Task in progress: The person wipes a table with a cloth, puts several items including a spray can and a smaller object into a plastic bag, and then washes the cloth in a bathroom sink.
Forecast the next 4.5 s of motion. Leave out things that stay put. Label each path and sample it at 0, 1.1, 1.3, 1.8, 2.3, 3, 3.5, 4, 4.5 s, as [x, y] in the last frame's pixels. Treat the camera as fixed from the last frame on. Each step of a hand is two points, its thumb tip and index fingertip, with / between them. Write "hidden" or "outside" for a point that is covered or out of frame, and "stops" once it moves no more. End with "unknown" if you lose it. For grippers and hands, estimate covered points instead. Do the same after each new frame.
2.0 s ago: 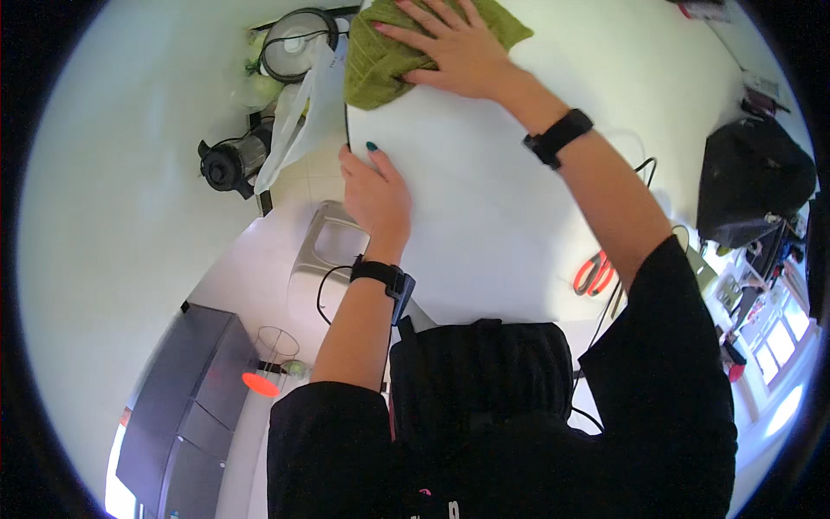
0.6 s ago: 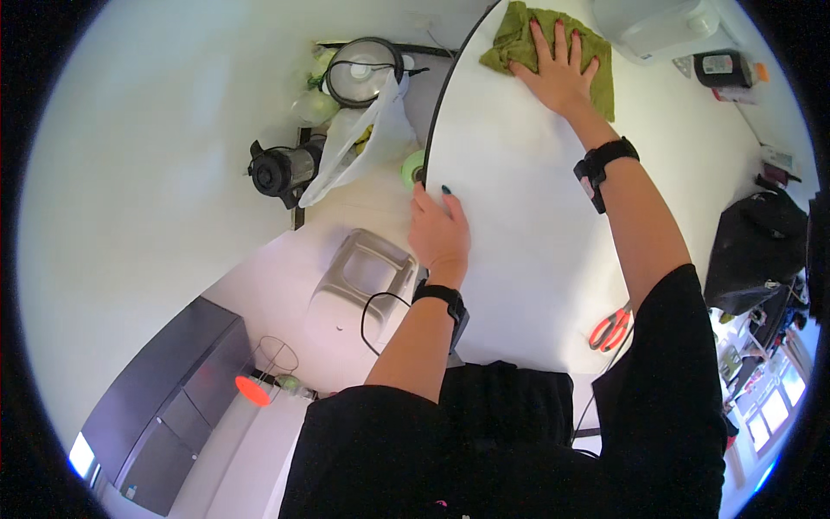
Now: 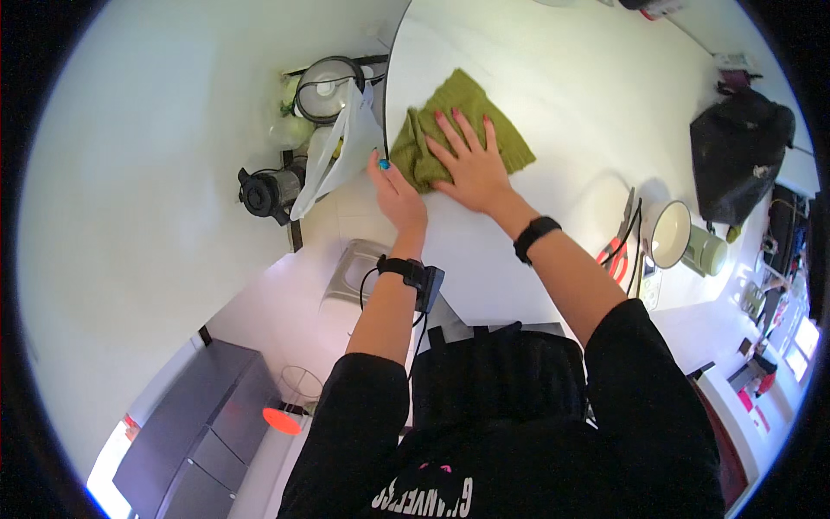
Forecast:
olive green wiping cloth: [456, 130] [447, 149] [508, 62] [638, 90] [543, 67] [453, 272] [529, 119] [631, 123] [472, 274]
left hand: [390, 160]/[376, 149] [447, 165]/[455, 129] [515, 80]/[529, 54] [650, 111]/[665, 102] [540, 73]/[553, 58] [470, 298]/[481, 270] [538, 132]/[554, 106] [636, 132]/[650, 127] [472, 294]/[477, 271]
right hand: [434, 178]/[428, 134] [575, 169]/[592, 144] [575, 170]/[592, 144] [572, 175]/[588, 148] [580, 173]/[593, 146] [539, 123]/[556, 96] [625, 371]/[622, 361] [639, 358]/[638, 353] [577, 308]/[588, 276]

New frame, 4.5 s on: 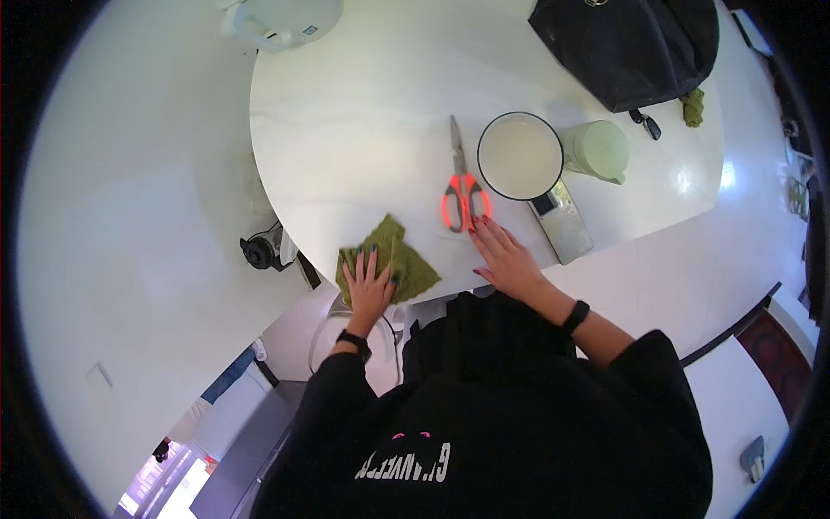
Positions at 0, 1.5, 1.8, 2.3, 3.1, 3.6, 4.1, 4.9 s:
olive green wiping cloth: [385, 263] [487, 233] [526, 228] [688, 219] [683, 182] [683, 181] [696, 179] [599, 161]
smartphone with shiny case: [560, 221] [560, 221] [560, 221] [527, 213] [438, 199] [412, 163] [447, 161] [447, 161]
pale green lidded mug: [595, 151] [595, 151] [595, 151] [595, 151] [595, 151] [595, 151] [592, 147] [437, 245]
left hand: [391, 279]/[390, 260] [414, 232]/[428, 222] [522, 252]/[537, 241] [518, 253]/[536, 228] [433, 225]/[440, 217] [409, 190]/[421, 171] [603, 162]/[596, 153] [425, 274]/[427, 263]
right hand: [478, 269]/[473, 233] [441, 239]/[467, 209] [510, 257]/[507, 238] [703, 218]/[699, 211] [662, 174]/[679, 161] [661, 172]/[682, 161] [677, 168]/[696, 159] [573, 171]/[584, 142]

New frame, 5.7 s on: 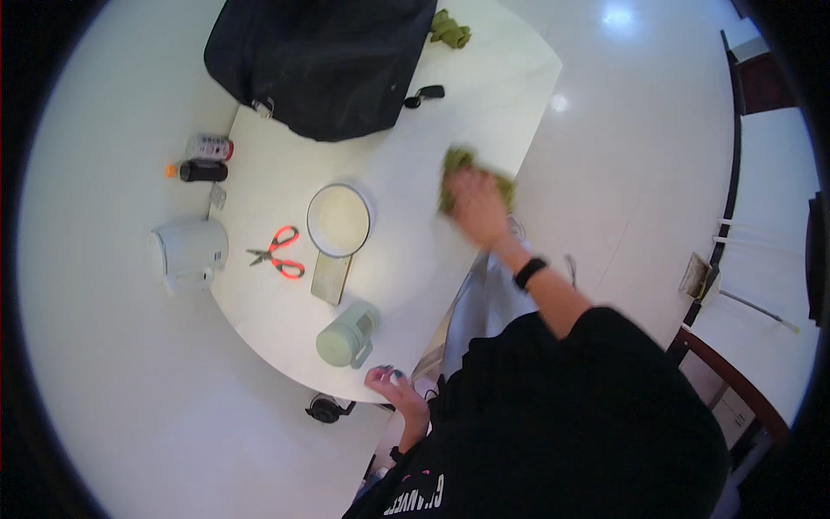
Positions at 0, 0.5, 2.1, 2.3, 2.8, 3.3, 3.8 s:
olive green wiping cloth: [473, 183] [536, 71] [466, 233] [519, 128] [627, 145] [683, 162] [698, 86]
left hand: [396, 367]/[380, 364] [463, 176]/[432, 160] [438, 209]/[442, 204] [456, 202]/[464, 212] [505, 126]/[508, 131] [534, 32]/[535, 36] outside
right hand: [461, 200]/[455, 177] [518, 80]/[520, 57] [479, 257]/[457, 259] [541, 147]/[510, 141] [663, 243]/[665, 238] [679, 154]/[681, 159] [695, 67]/[695, 81]

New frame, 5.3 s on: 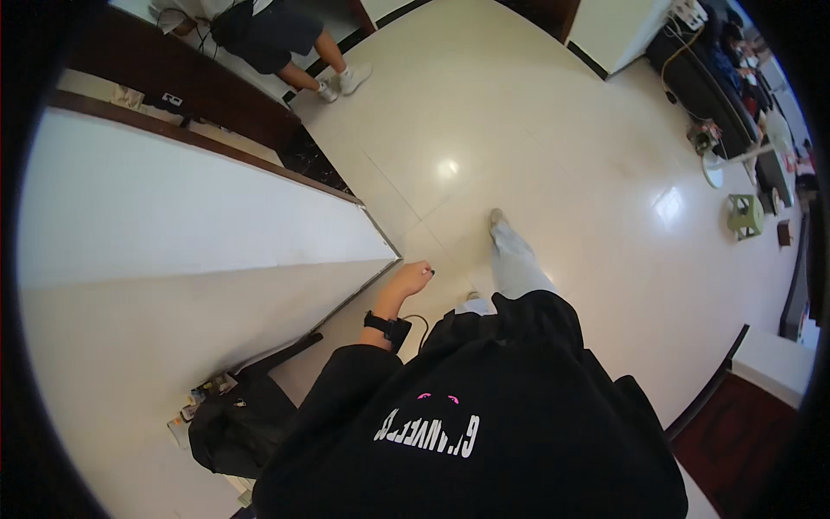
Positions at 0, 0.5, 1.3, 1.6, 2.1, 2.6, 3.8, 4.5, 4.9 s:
olive green wiping cloth: hidden [564, 167] hidden hidden [267, 52] [211, 83] [140, 181] [140, 143] [137, 134]
left hand: [430, 269]/[428, 265] [378, 243]/[375, 244] [324, 124]/[326, 127] [303, 117]/[304, 121] [237, 118]/[239, 118] [200, 124]/[203, 124] [136, 183]/[141, 180] [129, 149]/[134, 146] [127, 143]/[130, 139]
right hand: [593, 352]/[591, 358] [562, 144]/[559, 165] [533, 95]/[529, 109] [489, 81]/[497, 83] [259, 45]/[267, 51] [209, 78]/[210, 85] [147, 162]/[148, 165] [149, 139]/[153, 133] [147, 124]/[147, 121]

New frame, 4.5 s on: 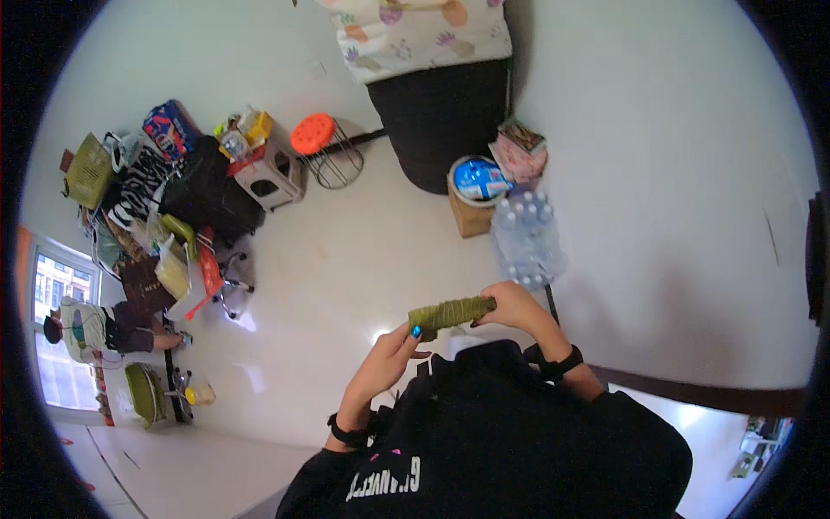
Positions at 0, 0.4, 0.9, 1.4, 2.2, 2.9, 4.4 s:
olive green wiping cloth: [450, 314] [394, 217] [384, 125] [471, 50] outside outside [373, 18]
left hand: [417, 327]/[430, 317] [352, 223]/[363, 213] [352, 155]/[365, 147] [303, 40]/[305, 21] [324, 24]/[326, 19] [322, 26]/[324, 22] [334, 32]/[336, 25]
right hand: [478, 320]/[488, 302] [438, 212]/[439, 199] [413, 113]/[399, 110] [449, 55]/[449, 52] [370, 5]/[384, 1] outside [360, 17]/[372, 29]

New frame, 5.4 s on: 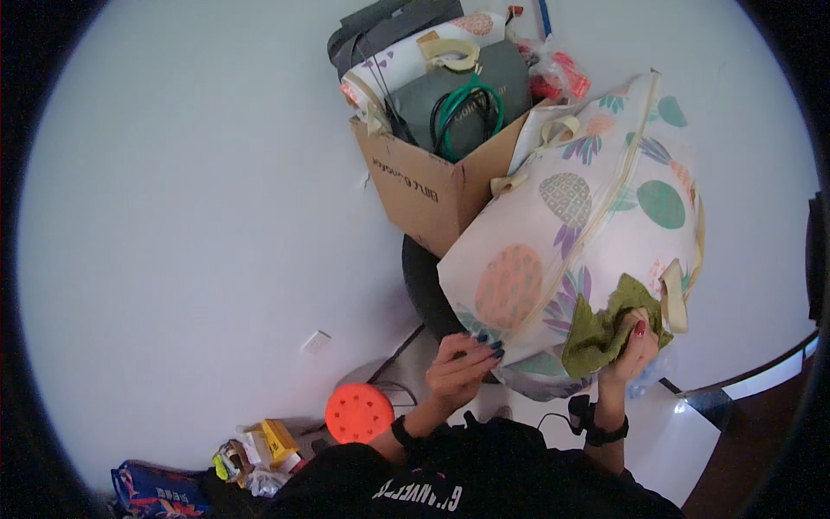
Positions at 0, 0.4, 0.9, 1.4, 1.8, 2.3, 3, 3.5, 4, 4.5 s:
olive green wiping cloth: [612, 328] [610, 326] [603, 332] [638, 305] [565, 439] [508, 429] [484, 472] [442, 518] [437, 516] [403, 511]
translucent plastic bag: [267, 484] [267, 484] [267, 484] [267, 484] [267, 484] [267, 484] [274, 482] [291, 485] [291, 485] [286, 477]
left hand: [490, 358]/[493, 352] [492, 359]/[495, 353] [495, 367]/[498, 360] [461, 431]/[471, 416] [361, 485]/[365, 474] [393, 504]/[395, 490] [273, 489]/[270, 484] [267, 471]/[266, 469] [269, 478]/[270, 472] [257, 479]/[260, 475]
right hand: [636, 321]/[622, 320] [638, 319]/[620, 317] [618, 329]/[615, 314] [669, 316]/[664, 290] [601, 421]/[576, 414] [528, 438]/[513, 410] [502, 471]/[489, 453] outside/[454, 504] outside/[451, 503] [423, 510]/[411, 492]

